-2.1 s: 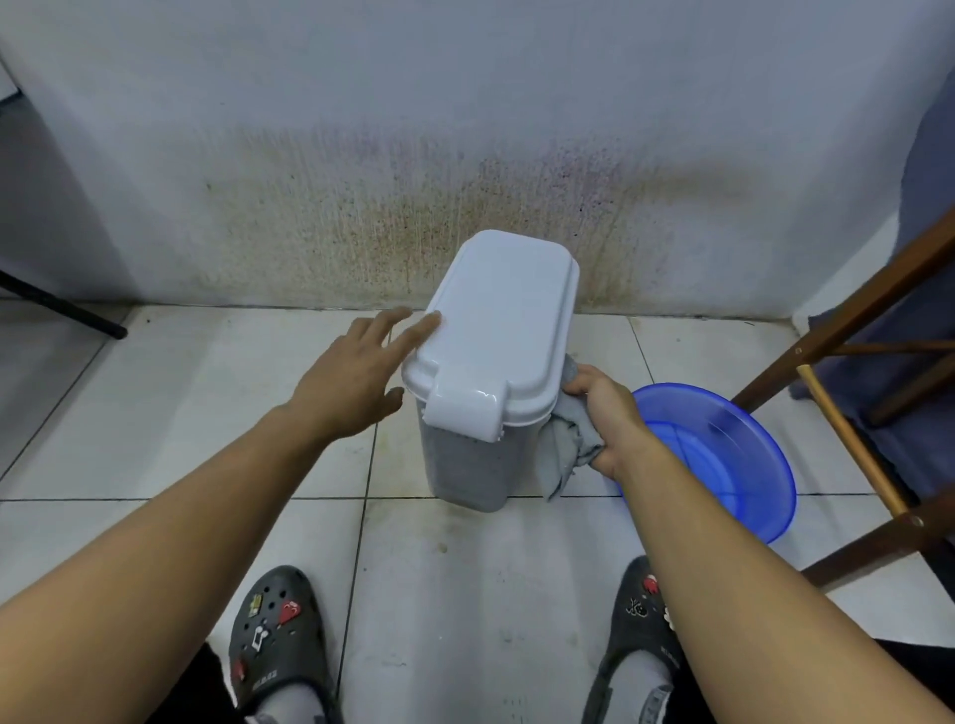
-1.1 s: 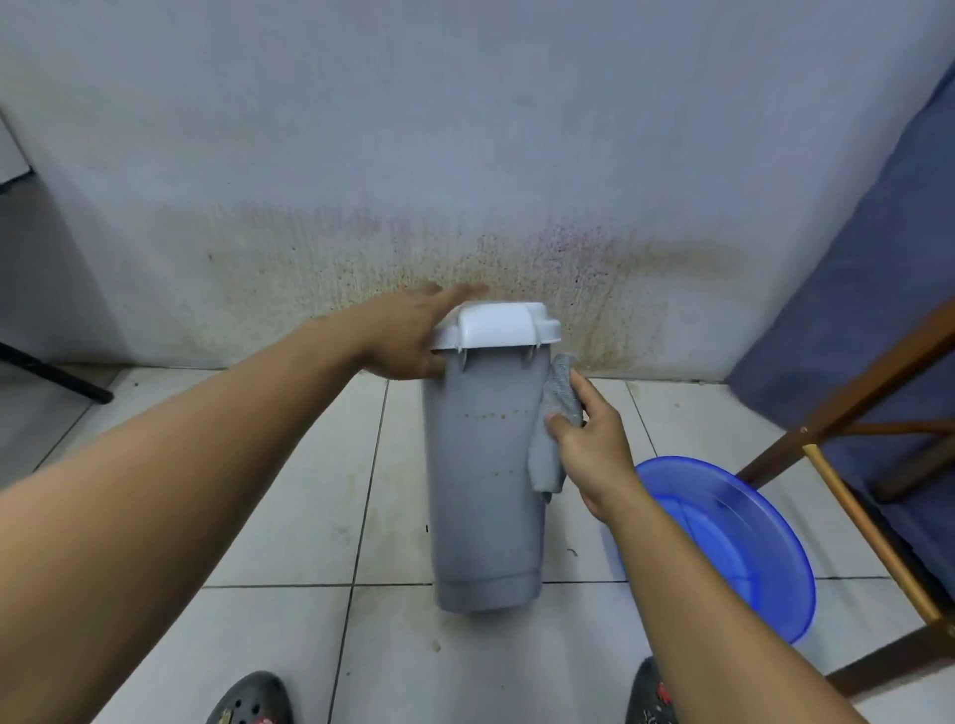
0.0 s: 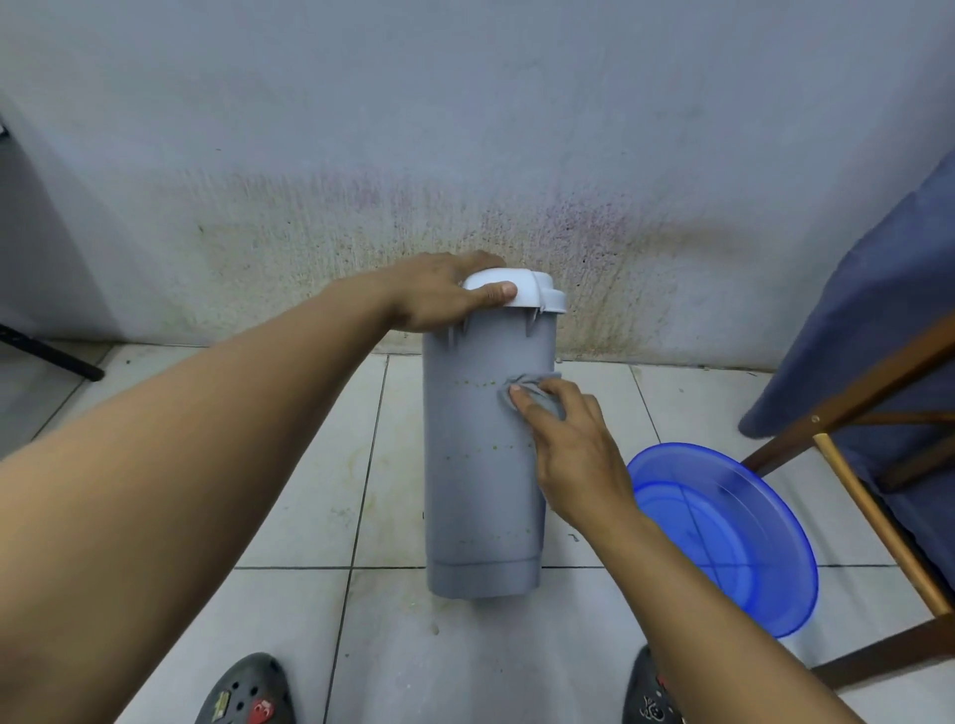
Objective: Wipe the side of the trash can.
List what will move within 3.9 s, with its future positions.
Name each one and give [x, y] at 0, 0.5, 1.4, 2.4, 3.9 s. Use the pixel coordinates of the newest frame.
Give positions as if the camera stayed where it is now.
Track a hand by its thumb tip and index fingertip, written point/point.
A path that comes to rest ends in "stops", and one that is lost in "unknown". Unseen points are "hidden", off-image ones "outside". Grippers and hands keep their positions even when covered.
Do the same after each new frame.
gray cleaning cloth: [530, 394] [500, 409] [423, 342] [445, 556] [535, 386]
left hand: [510, 285]/[505, 265] [509, 285]/[504, 266] [510, 283]/[504, 267] [508, 315]/[498, 266] [528, 310]/[508, 271]
right hand: [531, 428]/[510, 383] [529, 461]/[489, 413] [453, 368]/[436, 333] [450, 596]/[423, 563] [558, 404]/[531, 371]

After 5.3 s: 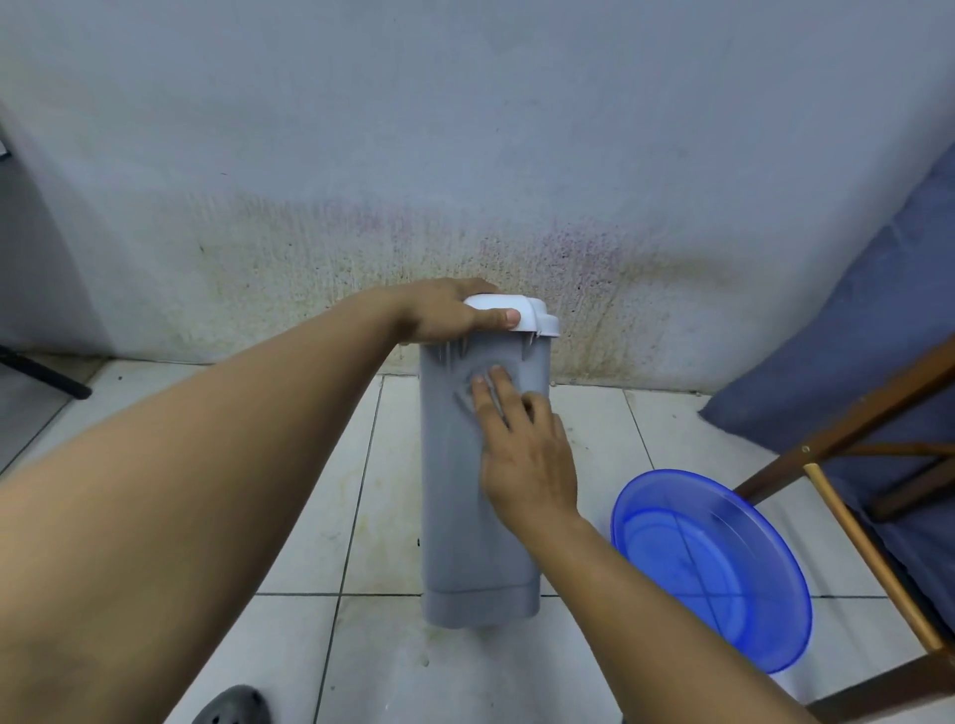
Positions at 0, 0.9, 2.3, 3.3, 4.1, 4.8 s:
gray trash can with white lid: [480, 455] [482, 446] [479, 434] stops
gray cleaning cloth: [489, 382] [487, 428] [450, 606] [528, 371] [419, 442] [480, 610]
right hand: [505, 441]/[487, 382] [432, 438]/[430, 412] [460, 638]/[435, 614] [555, 402]/[525, 370] [432, 456]/[429, 448] [505, 623]/[476, 618]

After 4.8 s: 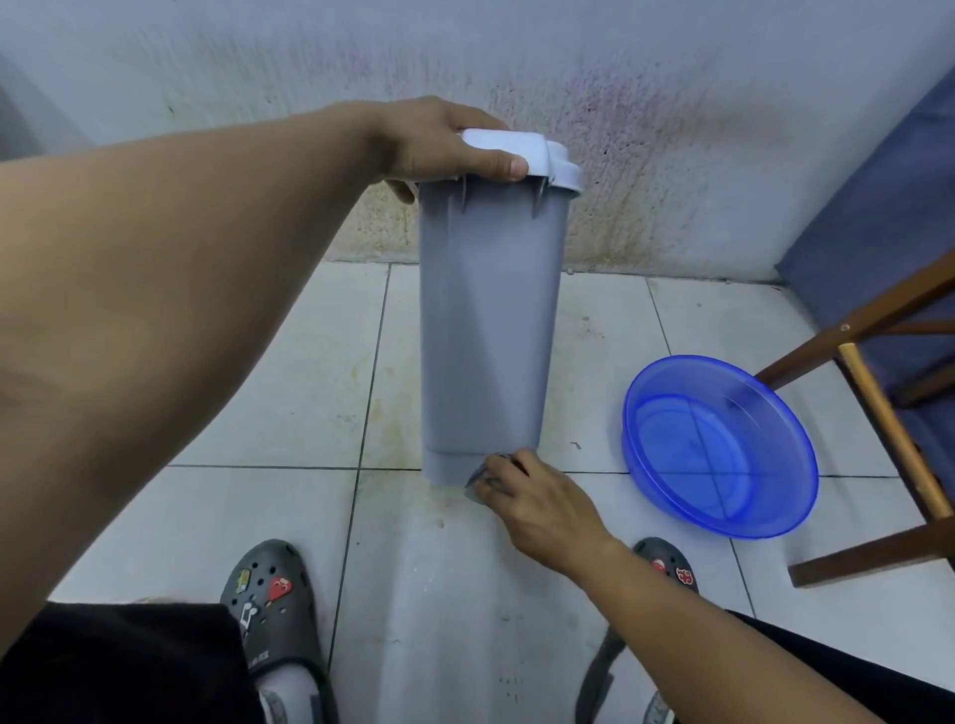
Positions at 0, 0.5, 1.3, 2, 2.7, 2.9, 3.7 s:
gray trash can with white lid: [489, 306] [491, 314] [505, 319] [483, 316] [493, 334] [491, 331] [491, 321]
gray cleaning cloth: [489, 478] [511, 351] [527, 396] [554, 407] [657, 370] [660, 354] [719, 381]
left hand: [527, 163]/[515, 134] [531, 164]/[522, 135] [542, 357]/[530, 257] [479, 314]/[488, 238] [545, 294]/[535, 257] [535, 289]/[521, 239] [726, 398]/[693, 386]
right hand: [513, 488]/[486, 485] [525, 362]/[499, 344] [574, 366]/[588, 338] [578, 363]/[584, 343] [694, 322]/[683, 307] [689, 305]/[674, 286] [731, 340]/[729, 326]

